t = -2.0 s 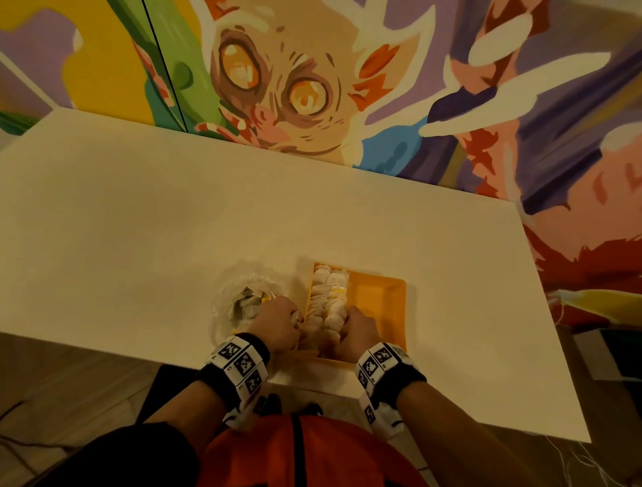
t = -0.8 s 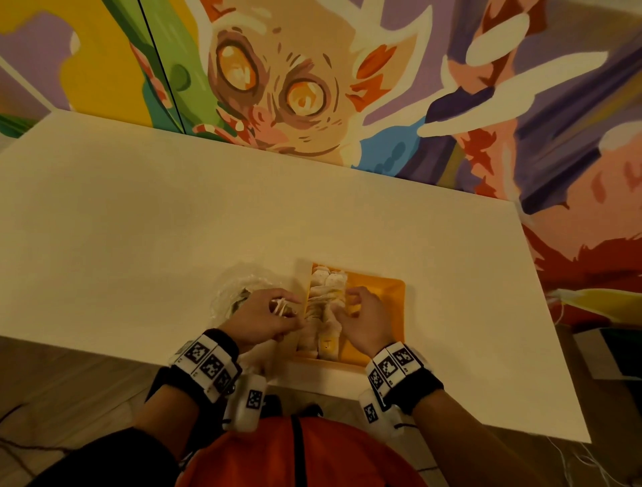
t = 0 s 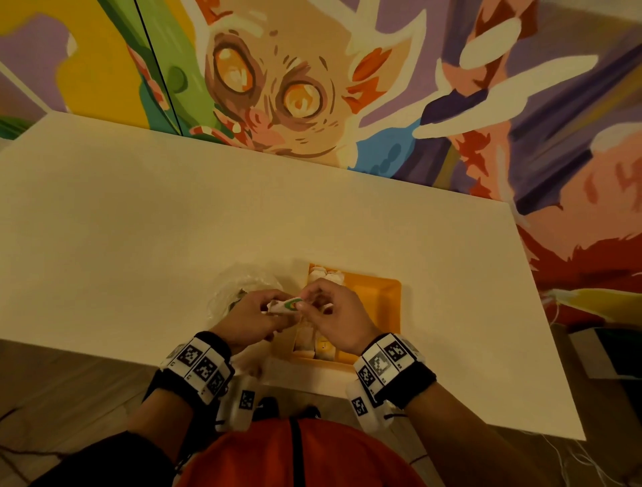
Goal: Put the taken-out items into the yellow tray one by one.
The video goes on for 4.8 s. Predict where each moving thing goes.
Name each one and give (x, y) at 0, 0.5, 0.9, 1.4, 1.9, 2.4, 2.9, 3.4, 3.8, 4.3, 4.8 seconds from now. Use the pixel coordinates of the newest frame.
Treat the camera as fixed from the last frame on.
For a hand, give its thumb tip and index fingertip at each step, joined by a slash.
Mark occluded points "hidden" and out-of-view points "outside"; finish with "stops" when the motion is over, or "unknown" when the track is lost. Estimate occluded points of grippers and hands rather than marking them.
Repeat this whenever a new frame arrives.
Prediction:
tea bag with green tag: (287, 305) (306, 298) (310, 302) (324, 328) (325, 347) (327, 343) (328, 341) (327, 347) stops
tea bag with yellow tag: hidden hidden hidden hidden hidden hidden hidden (291, 324) (288, 317) (290, 312) (307, 303)
left hand: (299, 314)/(299, 303) (298, 297)/(301, 295) (300, 297)/(301, 293) (301, 313)/(301, 311) (303, 324)/(296, 325) (302, 326)/(296, 326) (304, 326)/(297, 325) (303, 325)/(296, 324) (303, 327)/(300, 317) (309, 336)/(315, 309) (304, 298)/(308, 306)
right hand: (298, 302)/(300, 298) (306, 300)/(307, 293) (306, 307)/(311, 312) (327, 336)/(331, 333) (327, 356)/(337, 356) (317, 350)/(330, 332) (323, 341)/(338, 322) (323, 313)/(332, 308) (329, 302)/(340, 295) (297, 313)/(293, 307) (309, 298)/(316, 285)

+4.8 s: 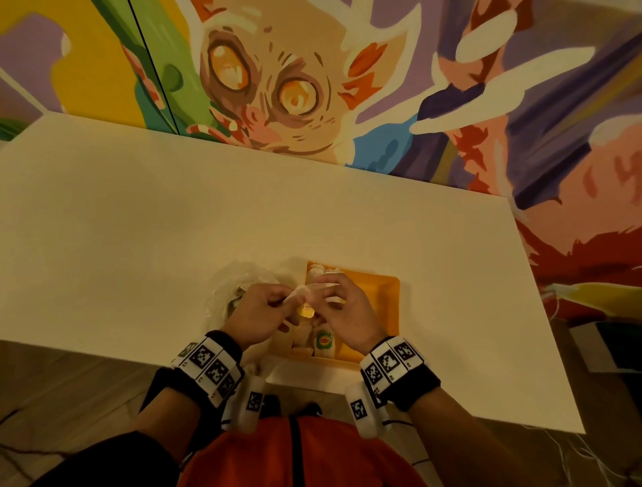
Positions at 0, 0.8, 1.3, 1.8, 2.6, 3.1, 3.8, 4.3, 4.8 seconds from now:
tea bag with yellow tag: (304, 300) (314, 303) (333, 344) (326, 341) (324, 343) hidden hidden hidden hidden
left hand: (301, 295)/(305, 303) (309, 303)/(321, 303) (303, 316)/(302, 303) (300, 322)/(300, 306) (278, 305)/(280, 301) (250, 320)/(256, 314) (257, 329)/(257, 322) (251, 315)/(258, 312) (252, 319)/(256, 315)
right hand: (306, 295)/(313, 282) (313, 301)/(319, 292) (330, 340)/(333, 336) (327, 346)/(335, 336) (323, 341)/(339, 323) (271, 337)/(264, 320) (264, 360)/(261, 326) (263, 349)/(265, 327) (252, 317)/(252, 302)

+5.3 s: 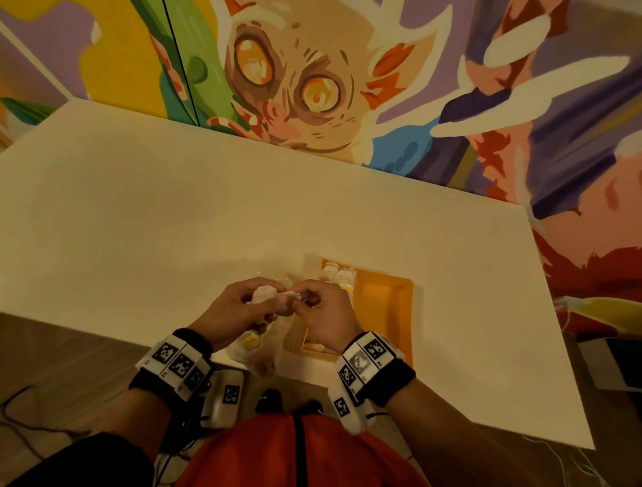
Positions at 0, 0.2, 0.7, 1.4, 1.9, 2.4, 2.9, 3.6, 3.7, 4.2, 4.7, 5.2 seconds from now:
white tea bag: (286, 300) (290, 295) (290, 284) (295, 282) (360, 271) (366, 283) stops
white tea bag: (264, 294) (265, 288) (263, 282) (268, 279) (287, 275) (309, 290) (308, 292) (306, 291) (307, 289) (316, 310) (338, 299) (335, 304)
left hand: (285, 300)/(285, 293) (282, 285)/(286, 286) (284, 281)/(287, 281) (286, 280)/(290, 279) (305, 274)/(308, 282) (316, 292)/(305, 302) (312, 298)/(304, 304) (316, 291)/(313, 297) (319, 290)/(317, 293) (331, 326)/(327, 315) (329, 311)/(328, 308) (332, 298)/(336, 300)
right hand: (287, 297)/(287, 292) (288, 296)/(291, 295) (293, 285)/(297, 283) (299, 286)/(300, 290) (361, 276)/(363, 276) (365, 278)/(375, 300) (367, 291)/(372, 299) (366, 286)/(372, 298) (368, 289)/(378, 299) (319, 313)/(318, 301) (342, 301)/(348, 301) (337, 308)/(339, 303)

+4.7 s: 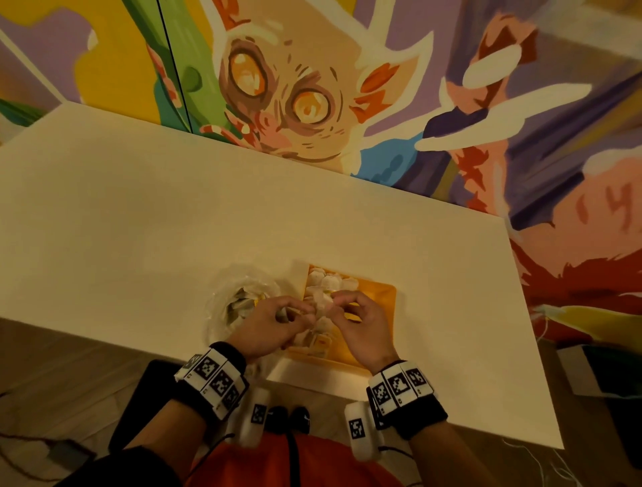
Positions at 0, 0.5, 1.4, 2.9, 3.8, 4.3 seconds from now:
white tea bag: (322, 302) (319, 307) (350, 288) (352, 294) stops
white tea bag: hidden hidden hidden (297, 325) (321, 327) (323, 320)
left hand: (313, 314)/(313, 311) (317, 302)/(321, 304) (303, 301)/(298, 301) (312, 348)/(316, 288) (317, 315)/(323, 312) (321, 309)/(326, 310)
right hand: (327, 305)/(332, 305) (322, 312)/(323, 307) (350, 293)/(352, 299) (296, 323)/(297, 313) (320, 325)/(323, 311) (317, 318)/(318, 320)

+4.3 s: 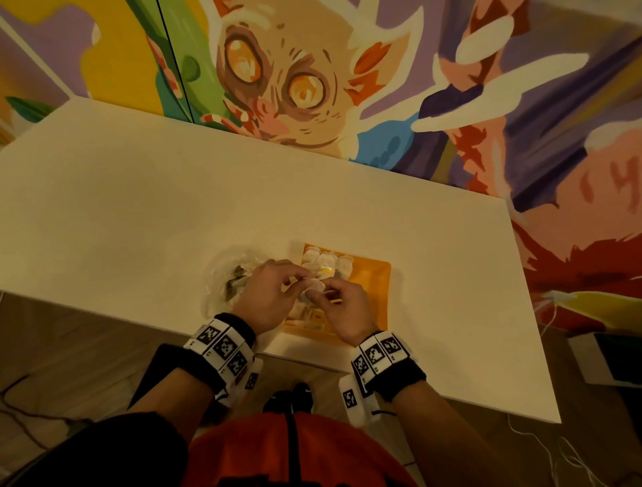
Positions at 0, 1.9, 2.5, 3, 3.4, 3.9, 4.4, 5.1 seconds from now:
white tea bag: (312, 288) (343, 267) stops
white tea bag: hidden hidden hidden hidden (247, 277) (237, 278) (236, 279) (265, 265)
left hand: (311, 279)/(316, 281) (287, 302)/(292, 295) (241, 279)/(238, 280) (245, 283)/(242, 283) (242, 279)/(232, 290) (231, 271)/(222, 276) (239, 265)/(246, 267) (260, 260)/(260, 258)
right hand: (309, 289)/(309, 291) (346, 275)/(347, 280) (260, 304)/(250, 297) (258, 316)/(251, 304) (257, 310)/(252, 303) (240, 271)/(254, 271) (239, 276)/(244, 275) (264, 264)/(268, 266)

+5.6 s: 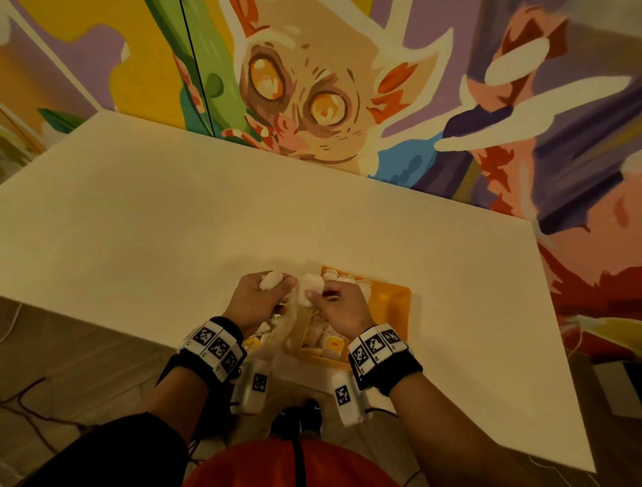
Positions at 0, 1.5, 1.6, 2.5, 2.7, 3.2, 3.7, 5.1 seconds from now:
white tea bag: (311, 289) hidden (362, 290) hidden hidden hidden hidden hidden
white tea bag: (271, 280) (302, 315) (302, 314) (300, 301) (317, 296) (323, 286) (363, 292) (361, 292)
crumpled white tea bag: hidden hidden hidden hidden (281, 299) (289, 287) (296, 306) (302, 313)
left hand: (293, 280)/(294, 286) (307, 319)/(302, 325) (307, 319)/(302, 327) (313, 310)/(309, 313) (308, 304)/(302, 300) (314, 283)/(314, 284) (310, 305)/(305, 301) (309, 312)/(309, 311)

